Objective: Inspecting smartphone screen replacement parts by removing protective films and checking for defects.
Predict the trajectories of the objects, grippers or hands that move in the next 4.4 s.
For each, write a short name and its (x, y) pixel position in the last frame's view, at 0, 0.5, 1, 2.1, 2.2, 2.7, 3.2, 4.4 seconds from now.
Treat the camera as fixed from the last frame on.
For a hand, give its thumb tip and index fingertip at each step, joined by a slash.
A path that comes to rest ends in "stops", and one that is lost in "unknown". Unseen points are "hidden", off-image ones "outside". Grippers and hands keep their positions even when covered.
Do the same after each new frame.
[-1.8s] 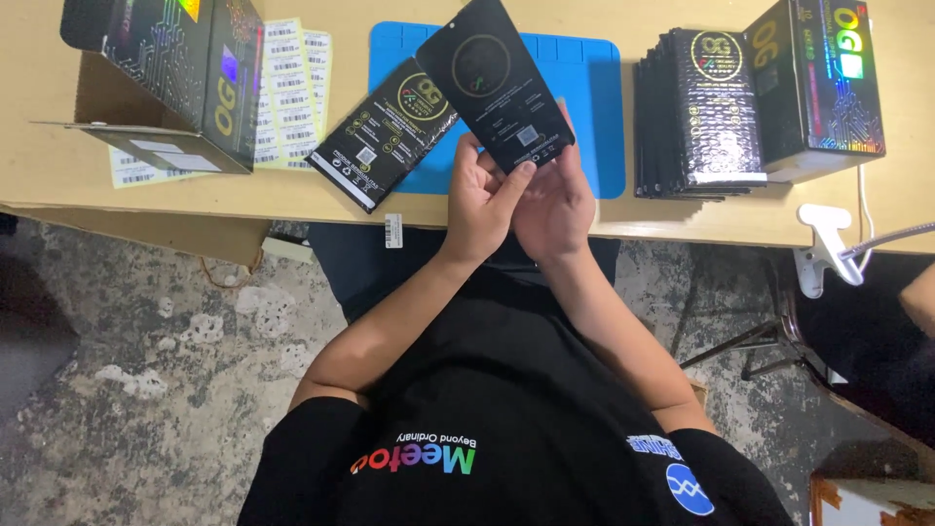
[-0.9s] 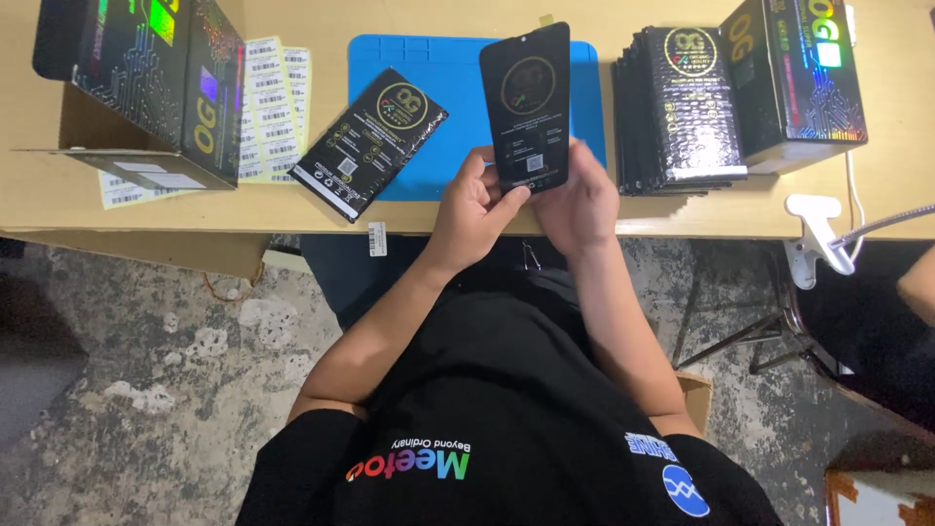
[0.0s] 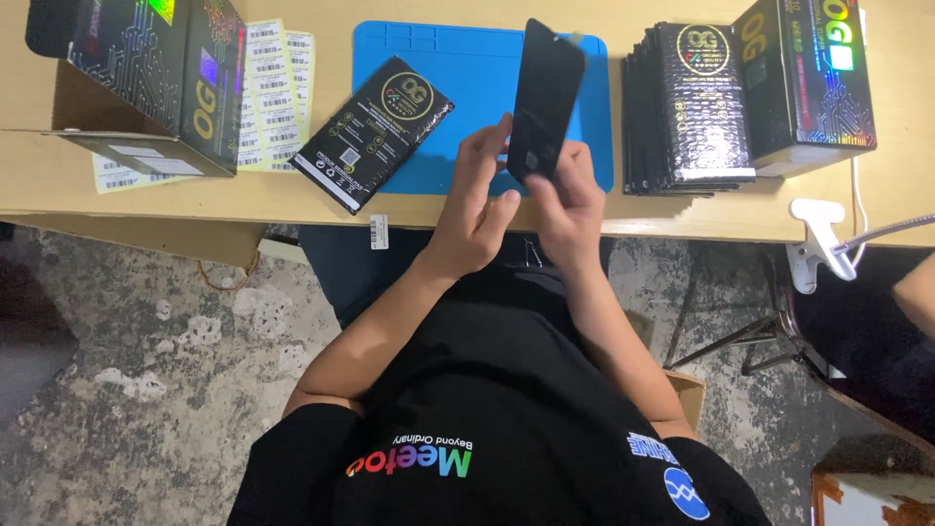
smartphone replacement screen: (544, 105) (488, 107) (466, 107) (253, 101) (250, 104) (253, 111) (438, 105) (531, 141)
small white barcode sticker: (378, 231) (378, 231) (378, 231) (378, 231) (378, 231) (385, 216) (560, 138) (521, 154)
left hand: (513, 187)/(509, 117) (481, 168)/(480, 115) (470, 198)/(458, 109) (326, 235)/(269, 127) (324, 239)/(262, 129) (321, 243)/(270, 133) (442, 205)/(435, 117) (485, 221)/(536, 164)
right hand: (527, 176)/(531, 142) (491, 208)/(519, 152) (491, 243)/(477, 227) (446, 277)/(373, 245) (441, 287)/(379, 244) (470, 268)/(390, 233) (580, 148)/(577, 141) (510, 150)/(546, 179)

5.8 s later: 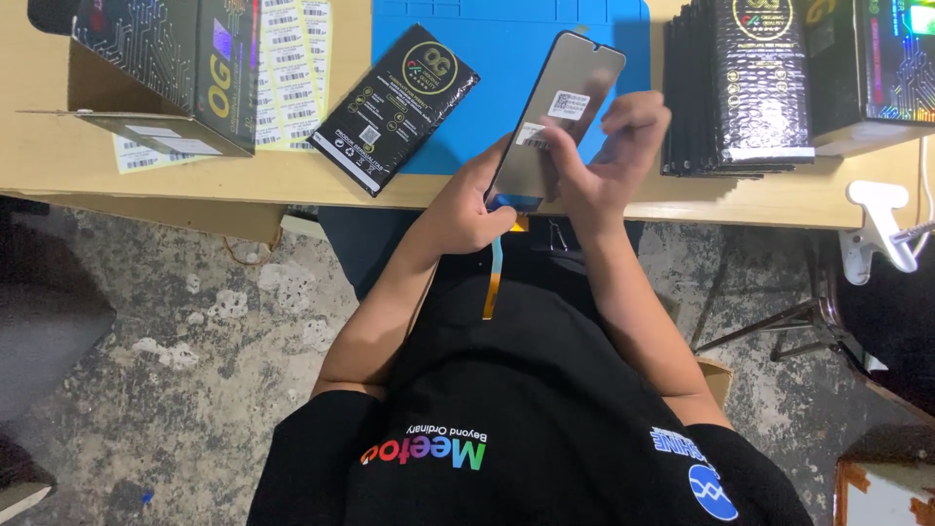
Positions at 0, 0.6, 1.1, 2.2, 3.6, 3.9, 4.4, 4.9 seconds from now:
smartphone replacement screen: (555, 123) (554, 127) (502, 85) (506, 73) (613, 72) (618, 76) (619, 76) hidden
black OG bubble pouch: (394, 110) (394, 110) (394, 110) (394, 110) (404, 125) (415, 160) (469, 157) (510, 131)
small white barcode sticker: (538, 136) (538, 137) (486, 100) hidden hidden hidden hidden hidden
left hand: (516, 203)/(545, 133) (509, 205)/(543, 135) (495, 190)/(500, 102) (512, 143)/(496, 69) (445, 172)/(419, 48) (433, 201)/(447, 94) (487, 201)/(506, 91) (535, 174)/(521, 69)
right hand: (549, 121)/(611, 129) (532, 138)/(666, 50) (572, 106)/(597, 64) (556, 151)/(542, 103) (589, 118)/(613, 59) (596, 124)/(618, 75) (590, 121)/(615, 72) (588, 138)/(599, 52)

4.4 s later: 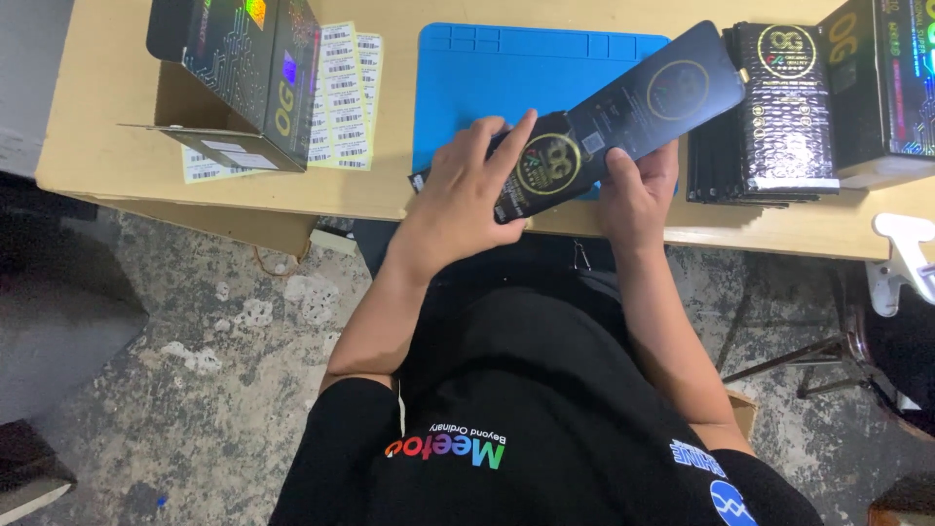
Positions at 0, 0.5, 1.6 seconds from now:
black OG bubble pouch: (505, 175) (547, 153) (872, 62)
left hand: (515, 219)/(539, 117) (563, 194)/(556, 98) (758, 187)/(796, 81)
right hand: (617, 147)/(642, 102) (616, 161)/(627, 84) (863, 164)/(898, 122)

